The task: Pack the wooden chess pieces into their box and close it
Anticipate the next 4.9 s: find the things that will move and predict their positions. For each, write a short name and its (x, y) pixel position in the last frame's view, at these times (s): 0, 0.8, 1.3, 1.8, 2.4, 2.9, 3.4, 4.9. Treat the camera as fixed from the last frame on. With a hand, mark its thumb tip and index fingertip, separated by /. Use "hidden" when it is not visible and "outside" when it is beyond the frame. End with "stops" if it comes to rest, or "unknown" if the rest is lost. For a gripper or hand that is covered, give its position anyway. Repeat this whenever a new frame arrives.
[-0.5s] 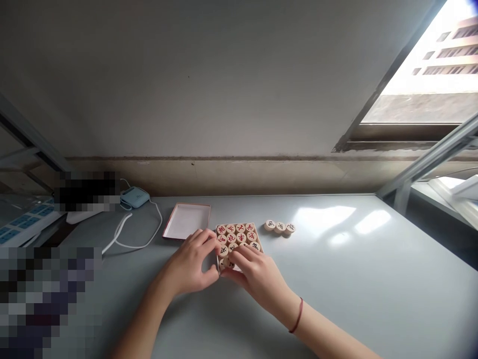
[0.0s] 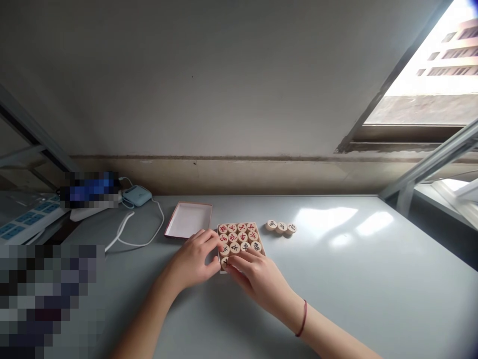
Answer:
wooden chess piece, black character: (272, 224) (271, 224) (250, 244) (259, 242) (242, 260) stops
wooden chess piece, black character: (282, 226) (282, 226) (282, 226) (282, 226) (282, 226) (282, 226) (281, 228) (265, 248)
round wooden chess piece: (271, 229) (269, 229) (238, 251) (238, 262) hidden hidden hidden hidden
round wooden chess piece: (281, 231) (281, 231) (281, 231) (281, 231) (281, 231) (281, 231) (280, 232) (249, 262)
left hand: (212, 256)/(221, 256) (227, 250)/(233, 249) (237, 255)/(240, 248) (237, 273)/(240, 266) (231, 276)/(232, 265) (234, 275)/(236, 262) (240, 249)/(242, 244) (248, 268)/(248, 268)
right hand: (232, 267)/(232, 273) (271, 231)/(264, 223) (246, 248)/(244, 245) (255, 247)/(252, 242) (238, 268)/(243, 268) (246, 267)/(243, 272) (280, 233)/(273, 219) (264, 251)/(258, 250)

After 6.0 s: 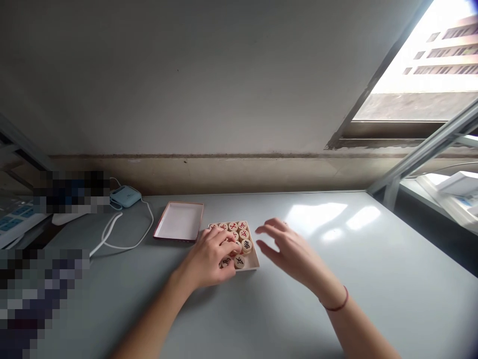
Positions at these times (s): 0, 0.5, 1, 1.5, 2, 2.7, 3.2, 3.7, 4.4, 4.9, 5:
printed chess box lid: (179, 221) (179, 221) (179, 221) (179, 221) (179, 221) (178, 219) (227, 213) (230, 235) (231, 229) stops
wooden chess piece, black character: (278, 228) (270, 231) (253, 236) (262, 238) (251, 258) (246, 249) (246, 249) hidden hidden hidden hidden
round wooden chess piece: (272, 234) (258, 240) (245, 245) hidden hidden hidden hidden hidden hidden hidden hidden
left hand: (229, 259)/(239, 256) (237, 254)/(244, 246) (240, 253)/(247, 242) (250, 262)/(249, 265) (239, 271)/(235, 258) (196, 224)/(199, 226) (198, 215)/(202, 207) (206, 232)/(208, 234) (204, 221)/(203, 229) (198, 213)/(199, 220) (198, 213)/(198, 221)
right hand: (260, 241)/(255, 235) (269, 233)/(262, 234) (252, 236)/(252, 234) (260, 244)/(256, 238) (260, 264)/(255, 266) (249, 247)/(246, 242) (248, 234)/(251, 213) (248, 234)/(244, 230) (251, 230)/(251, 218) (259, 212)/(259, 219) (259, 214)/(260, 221)

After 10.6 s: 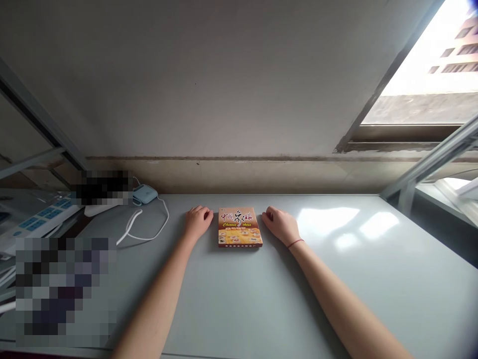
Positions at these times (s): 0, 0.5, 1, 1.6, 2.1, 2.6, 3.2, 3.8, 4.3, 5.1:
printed chess box lid: (240, 227) (240, 227) (241, 222) (225, 201) (200, 223) (198, 227) (195, 230) (191, 229) stops
wooden chess piece, red character: hidden hidden hidden hidden hidden hidden hidden hidden (247, 218) (267, 204)
left hand: (210, 212)/(209, 218) (210, 212)/(209, 219) (246, 226)/(241, 210) (230, 221)/(236, 210) (190, 217)/(188, 218) (217, 216)/(218, 208) (216, 216)/(214, 212) (220, 215)/(217, 217) (220, 216)/(220, 218) (212, 209)/(215, 213)
right hand: (266, 215)/(269, 221) (266, 214)/(269, 221) (257, 208)/(253, 213) (260, 210)/(256, 215) (257, 215)/(254, 216) (257, 216)/(252, 214) (253, 217)/(249, 223) (252, 220)/(249, 224) (250, 215)/(248, 220) (265, 208)/(265, 206)

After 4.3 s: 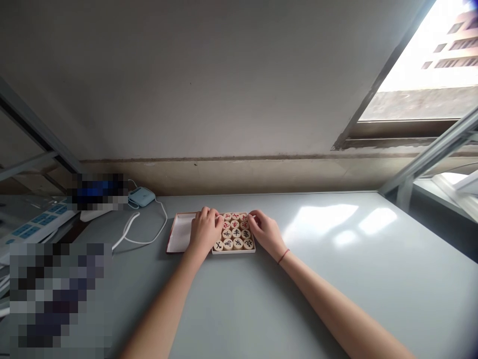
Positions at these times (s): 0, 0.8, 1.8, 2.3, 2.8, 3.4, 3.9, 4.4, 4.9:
wooden chess piece, red character: (246, 218) (265, 204) hidden hidden hidden hidden (260, 206) stops
wooden chess piece, red character: hidden hidden (226, 212) (265, 203) (263, 206) (261, 205) (261, 201) stops
wooden chess piece, red character: hidden hidden hidden hidden hidden hidden hidden (238, 214) (271, 206)
left hand: (219, 217)/(219, 219) (211, 211)/(214, 215) (225, 212)/(227, 210) (228, 213)/(229, 210) (223, 212)/(225, 210) (220, 212)/(222, 212) (225, 216)/(224, 221) (233, 214)/(233, 215) (231, 213)/(230, 209)
right hand: (249, 216)/(248, 220) (264, 208)/(264, 206) (249, 215)/(251, 203) (265, 207)/(264, 201) (265, 211)/(262, 207) (265, 209)/(261, 206) (264, 207)/(265, 196) (240, 223)/(238, 211) (272, 205)/(272, 207)

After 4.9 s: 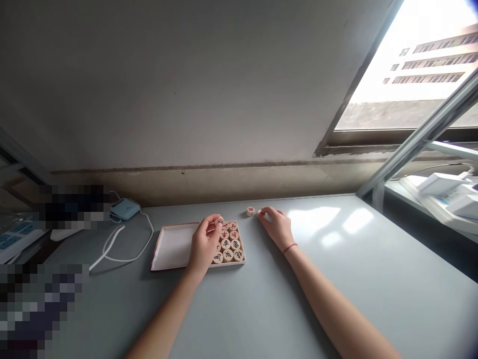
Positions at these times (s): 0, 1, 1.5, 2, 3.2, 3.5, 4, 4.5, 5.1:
wooden chess piece, red character: (220, 220) (261, 213) (258, 212) stops
wooden chess piece, red character: hidden hidden hidden (237, 224) (267, 214) stops
wooden chess piece, red character: hidden hidden hidden hidden (215, 220) (226, 232) (270, 208) (266, 211) (264, 210)
left hand: (220, 224)/(219, 219) (226, 233)/(232, 223) (217, 228)/(220, 225) (223, 226)/(222, 232) (219, 226)/(218, 216) (228, 233)/(231, 223) (226, 232)/(229, 222) (220, 229)/(224, 224) (230, 229)/(229, 231)
right hand: (262, 212)/(261, 214) (262, 215)/(259, 213) (260, 215)/(258, 212) (236, 223)/(234, 221) (266, 212)/(265, 212) (226, 233)/(227, 227) (269, 212)/(270, 211) (265, 214)/(265, 212) (239, 225)/(237, 228)

